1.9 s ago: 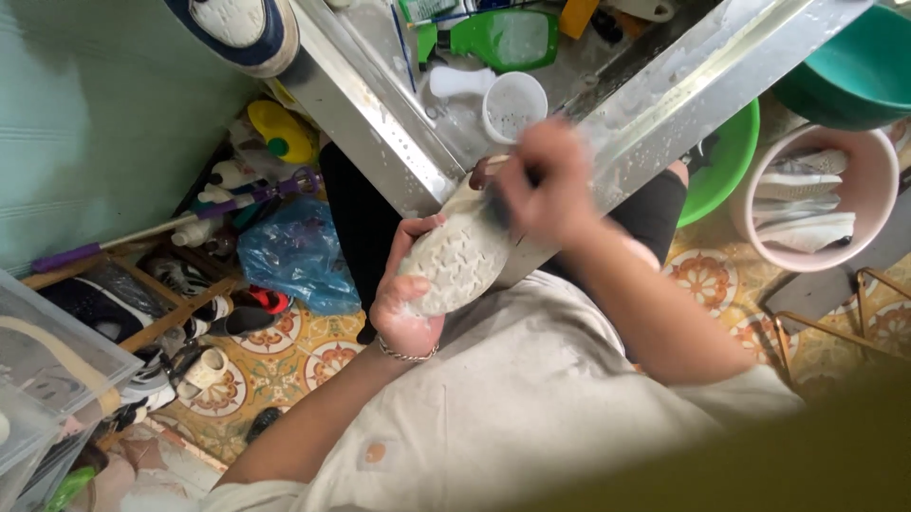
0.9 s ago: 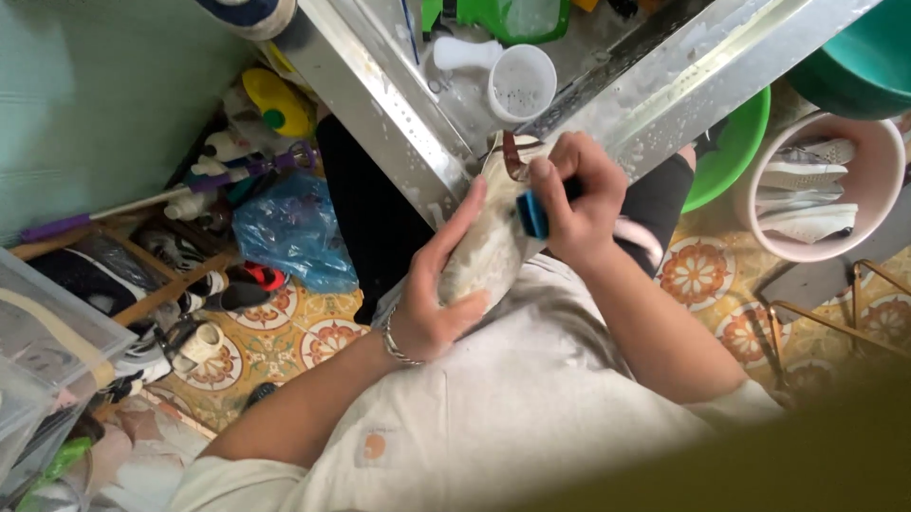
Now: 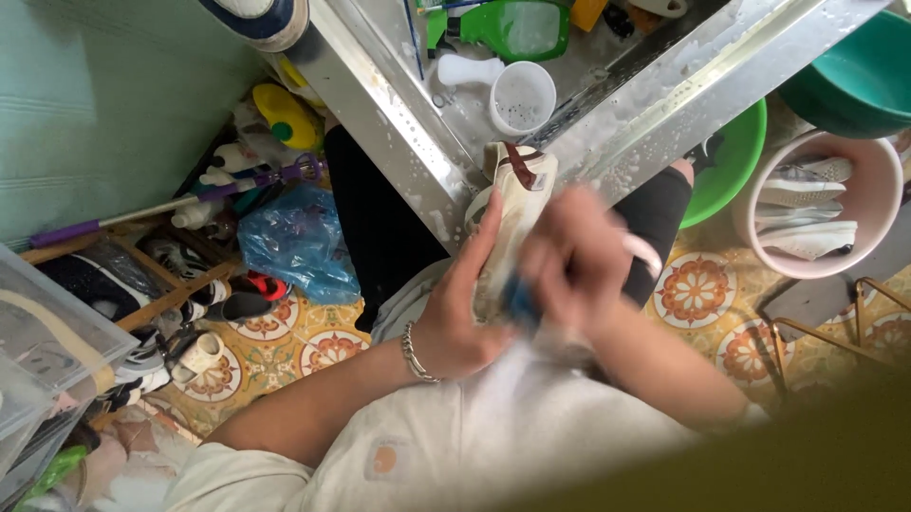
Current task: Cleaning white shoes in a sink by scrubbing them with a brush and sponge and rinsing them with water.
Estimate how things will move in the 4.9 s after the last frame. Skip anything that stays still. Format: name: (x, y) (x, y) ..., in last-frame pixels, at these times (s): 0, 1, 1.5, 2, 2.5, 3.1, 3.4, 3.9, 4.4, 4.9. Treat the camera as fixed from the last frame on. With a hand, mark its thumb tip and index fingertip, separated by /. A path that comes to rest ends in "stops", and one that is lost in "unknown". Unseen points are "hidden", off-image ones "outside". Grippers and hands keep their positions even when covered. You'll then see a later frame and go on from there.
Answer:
white strap shoe with star-patterned sole: (510, 228) (467, 218) (450, 223) (469, 200) outside outside outside outside outside outside
blue scrub brush: (521, 299) (571, 147) (488, 215) (589, 96) outside outside outside outside outside outside
left hand: (506, 313)/(490, 192) (419, 270)/(431, 183) (423, 275)/(428, 183) (412, 261)/(421, 163) (461, 26)/outside outside outside outside outside (538, 80)/outside
right hand: (543, 232)/(559, 253) (577, 103)/(593, 135) (506, 154)/(517, 181) (591, 63)/(601, 91) outside outside outside outside outside outside

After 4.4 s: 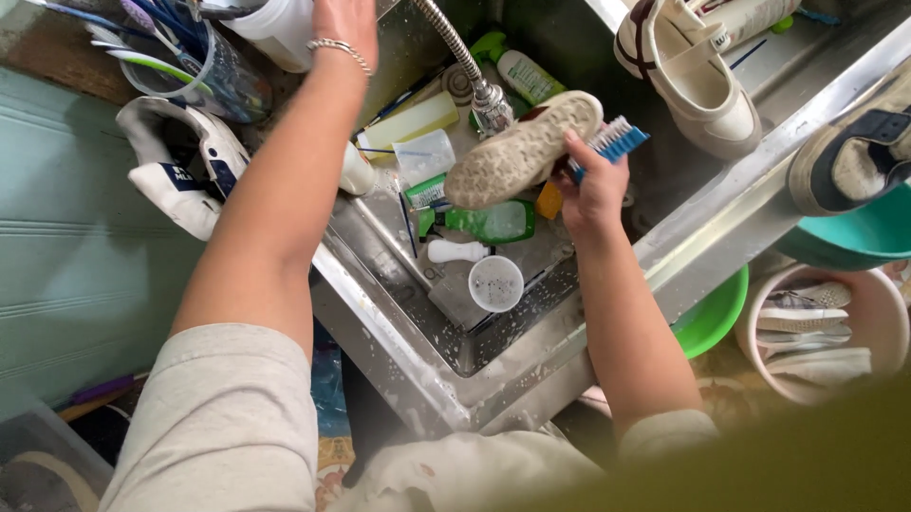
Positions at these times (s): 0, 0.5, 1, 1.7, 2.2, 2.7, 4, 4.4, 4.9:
white strap shoe with star-patterned sole: (521, 151) (494, 237) (403, 304) (407, 325) (413, 316) (411, 335) (421, 338) (414, 356) (414, 349)
blue scrub brush: (609, 145) (583, 231) (549, 315) (470, 396) (467, 379) (481, 393) (504, 417) (499, 399) (467, 399)
left hand: (388, 69)/(396, 1) (482, 323)/(420, 205) (361, 314)/(343, 272) (382, 321)/(373, 309) (386, 320)/(382, 287) (392, 345)/(381, 330) (389, 365)/(380, 346) (390, 365)/(381, 339) (348, 373)/(394, 301)
right hand: (565, 127)/(594, 125) (553, 208)/(546, 211) (498, 318)/(531, 303) (460, 402)/(474, 363) (474, 372)/(485, 359) (471, 403)/(491, 360) (470, 430)/(486, 395) (488, 403)/(509, 365) (450, 419)/(479, 369)

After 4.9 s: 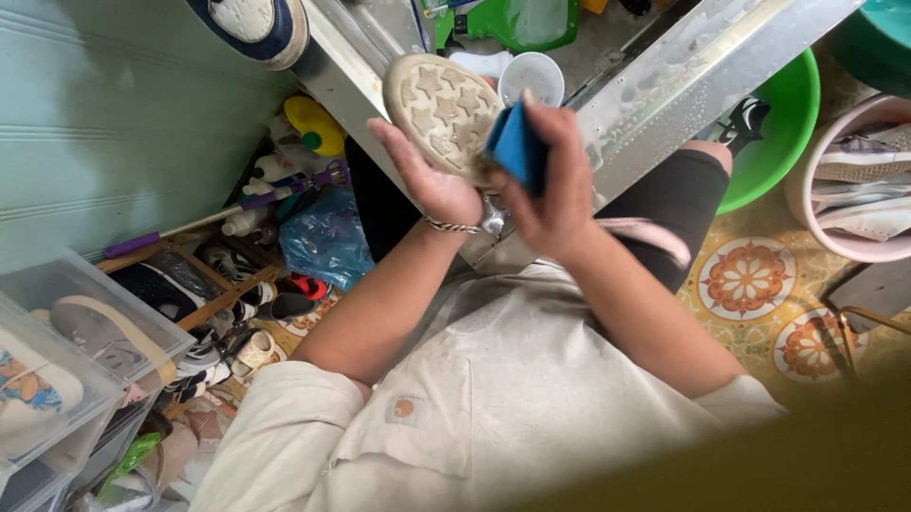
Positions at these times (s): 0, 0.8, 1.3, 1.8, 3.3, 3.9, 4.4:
white strap shoe with star-patterned sole: (447, 117) (487, 114) (495, 133) (425, 141) (474, 145) (475, 149) (459, 183)
blue scrub brush: (515, 146) (511, 180) (538, 183) (585, 75) (453, 227) (454, 237) (472, 172)
left hand: (373, 134)/(420, 61) (431, 111)/(454, 58) (446, 101)/(470, 58) (346, 175)/(382, 71) (487, 210)/(463, 164) (498, 215)/(464, 170) (485, 233)/(444, 187)
right hand: (496, 174)/(531, 103) (497, 207)/(535, 138) (519, 206)/(548, 139) (565, 92)/(593, 29) (449, 190)/(464, 192) (460, 175)/(477, 191) (469, 135)/(482, 156)

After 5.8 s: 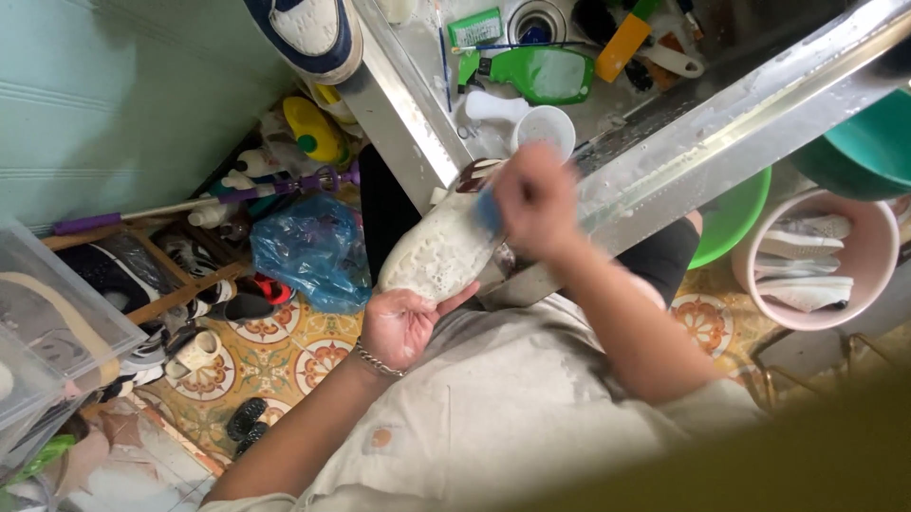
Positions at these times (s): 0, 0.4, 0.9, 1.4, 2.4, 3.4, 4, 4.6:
white strap shoe with star-patterned sole: (447, 242) (457, 232) (482, 200) (489, 191) (507, 185) (472, 196) (462, 202) (438, 197)
blue scrub brush: (492, 208) (546, 161) (479, 260) (473, 271) (584, 73) (658, 88) stops
left hand: (431, 310)/(445, 254) (427, 304)/(441, 245) (424, 229)/(467, 214) (436, 213)/(486, 202) (482, 287)/(476, 212) (461, 239)/(448, 231) (432, 221)/(447, 193) (440, 216)/(432, 203)
right hand: (504, 165)/(516, 191) (536, 140)/(549, 167) (491, 208)/(511, 235) (488, 230)/(505, 251) (625, 75)/(591, 45) (491, 180)/(521, 115) (483, 196)/(500, 132) outside

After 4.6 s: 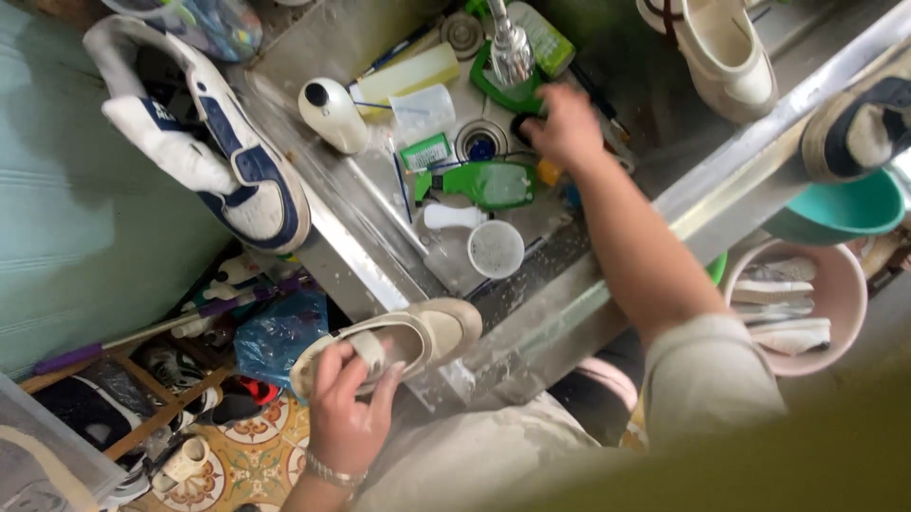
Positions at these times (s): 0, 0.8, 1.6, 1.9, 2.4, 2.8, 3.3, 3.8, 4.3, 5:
white strap shoe with star-patterned sole: (391, 346) (394, 333) (400, 342) (410, 335) (417, 328) (422, 319) (424, 330) (428, 329) (428, 331) (435, 328)
spray bottle with light green trigger head: (544, 40) (536, 92) (590, 239) (597, 346) (578, 380) (534, 392) (528, 400) stops
left hand: (394, 367)/(387, 352) (379, 353)/(391, 324) (399, 321)/(405, 323) (390, 316)/(404, 328) (371, 317)/(394, 284) (369, 324)/(402, 289) (366, 337)/(413, 301) (369, 341)/(409, 302) (364, 339)/(409, 308) (375, 352)/(419, 316)
right hand: (520, 126)/(535, 93) (524, 97)/(556, 38) (562, 251)/(614, 187) (572, 347)/(602, 280) (568, 344)/(567, 320) (487, 369)/(506, 349) (486, 375)/(506, 350) (484, 375)/(500, 366) (481, 377)/(496, 357) (482, 369)/(497, 349)

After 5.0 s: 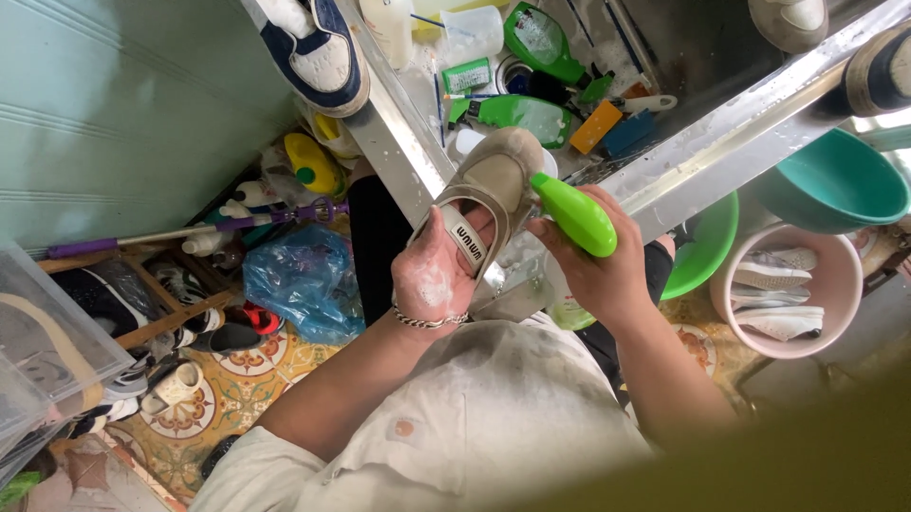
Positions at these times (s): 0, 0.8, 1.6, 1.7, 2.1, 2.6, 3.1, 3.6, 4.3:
white strap shoe with star-patterned sole: (478, 202) (474, 189) (477, 182) (479, 179) (461, 190) (464, 172) (461, 168) (461, 179) (470, 186)
spray bottle with light green trigger head: (572, 242) (557, 254) (555, 252) (554, 250) (616, 162) (555, 188) (541, 193) (539, 198) (509, 59)
left hand: (422, 212)/(461, 196) (403, 220)/(462, 187) (382, 207)/(462, 175) (383, 205)/(464, 173) (394, 185)/(453, 174) (414, 159)/(467, 156) (419, 167)/(459, 154) (411, 181)/(460, 170) (411, 183)/(469, 173)
right hand: (531, 221)/(547, 205) (514, 243)/(530, 238) (504, 245)/(527, 229) (504, 242)/(525, 230) (660, 92)/(634, 102) (508, 180)/(523, 166) (495, 179)/(512, 168) (506, 191)/(524, 174) (617, 101)/(615, 98)

